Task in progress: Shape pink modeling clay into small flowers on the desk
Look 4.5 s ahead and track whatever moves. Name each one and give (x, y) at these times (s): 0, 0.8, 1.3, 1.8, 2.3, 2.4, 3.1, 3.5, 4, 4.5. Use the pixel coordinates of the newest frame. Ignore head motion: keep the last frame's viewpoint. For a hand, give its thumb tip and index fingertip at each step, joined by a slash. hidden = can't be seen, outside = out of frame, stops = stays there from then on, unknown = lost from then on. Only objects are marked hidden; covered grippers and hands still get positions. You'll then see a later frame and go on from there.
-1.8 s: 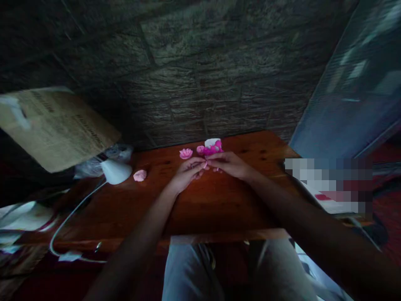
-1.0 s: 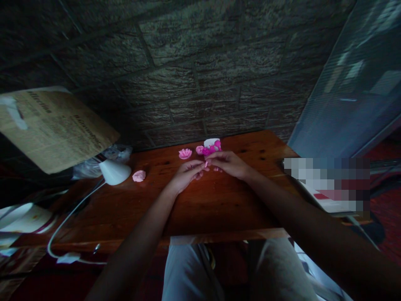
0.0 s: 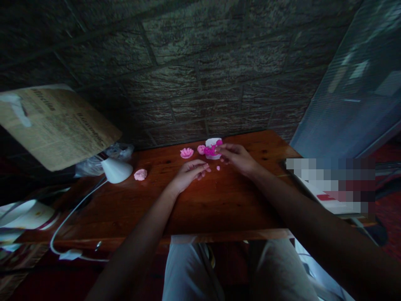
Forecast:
right hand: (212, 151)/(212, 155) (205, 166)/(203, 162) (205, 166)/(202, 164) stops

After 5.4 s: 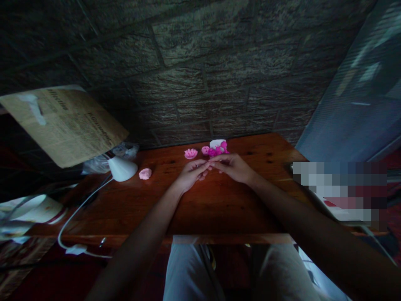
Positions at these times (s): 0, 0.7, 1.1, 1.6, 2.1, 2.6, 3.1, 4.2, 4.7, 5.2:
small piece of pink modeling clay: (211, 164) (210, 165) (210, 165) (211, 164) (209, 163) (209, 164) (197, 156) stops
left hand: (212, 164)/(211, 167) (211, 162)/(211, 169) (212, 162)/(211, 169) (212, 165)/(212, 167) (211, 162)/(211, 166) (211, 159)/(210, 170) (199, 149)/(202, 165) (198, 147)/(200, 164) (199, 149)/(199, 165) (200, 150)/(201, 165)
right hand: (209, 166)/(206, 166) (209, 168)/(206, 168) (209, 166)/(208, 170) (210, 165)/(206, 165) (209, 165)/(206, 165) (208, 169)/(206, 169) (208, 167)/(206, 168) (207, 172)/(209, 173) (206, 173)/(210, 174) (210, 167)/(207, 167)

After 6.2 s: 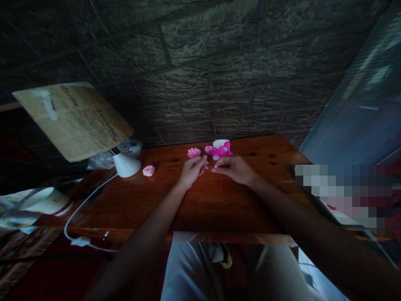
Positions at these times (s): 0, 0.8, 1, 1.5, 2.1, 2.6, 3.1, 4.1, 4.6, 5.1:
small piece of pink modeling clay: (206, 157) (217, 165) (216, 165) (214, 165) (213, 163) (210, 163) (209, 161) (209, 161) (209, 160) (207, 158)
left hand: (209, 155)/(207, 165) (217, 168)/(217, 165) (217, 168)/(217, 167) (216, 164)/(214, 166) (215, 163)/(214, 165) (212, 159)/(212, 161) (210, 157)/(210, 162) stops
right hand: (211, 172)/(214, 171) (212, 170)/(212, 164) (211, 172)/(210, 157) (211, 170)/(209, 155) (211, 172)/(209, 157) (211, 171)/(210, 171) (210, 171)/(211, 173) (213, 172)/(212, 176) stops

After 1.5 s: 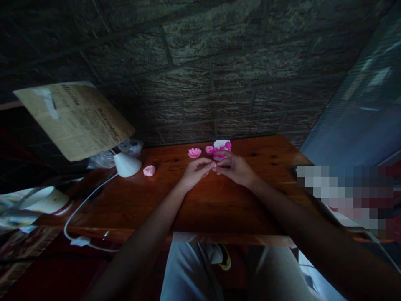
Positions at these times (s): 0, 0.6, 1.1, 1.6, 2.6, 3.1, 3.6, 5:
small piece of pink modeling clay: (215, 165) (214, 163) (211, 162) (210, 161) (210, 160) (209, 160) (207, 158) (207, 158)
left hand: (217, 164)/(215, 166) (215, 163)/(215, 165) (213, 159)/(212, 161) (211, 157)/(210, 162) (213, 160)/(208, 163) (213, 158)/(208, 166) (212, 157)/(209, 165) (211, 155)/(211, 164)
right hand: (212, 170)/(210, 155) (212, 172)/(210, 157) (212, 171)/(211, 171) (211, 171)/(211, 173) (213, 172)/(213, 176) (214, 174)/(212, 177) stops

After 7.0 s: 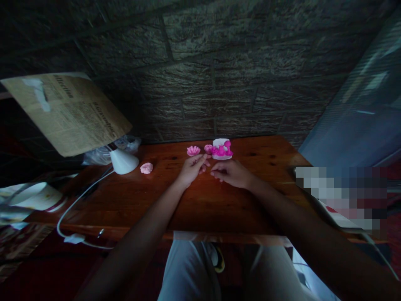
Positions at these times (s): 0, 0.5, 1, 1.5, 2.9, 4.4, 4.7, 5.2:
small piece of pink modeling clay: (207, 156) (209, 156) (210, 160) (210, 160) (213, 164) (207, 154) stops
left hand: (210, 154)/(212, 158) (211, 157)/(211, 156) (214, 159)/(211, 162) (214, 159)/(212, 161) (218, 165)/(216, 165) (211, 154)/(209, 159) stops

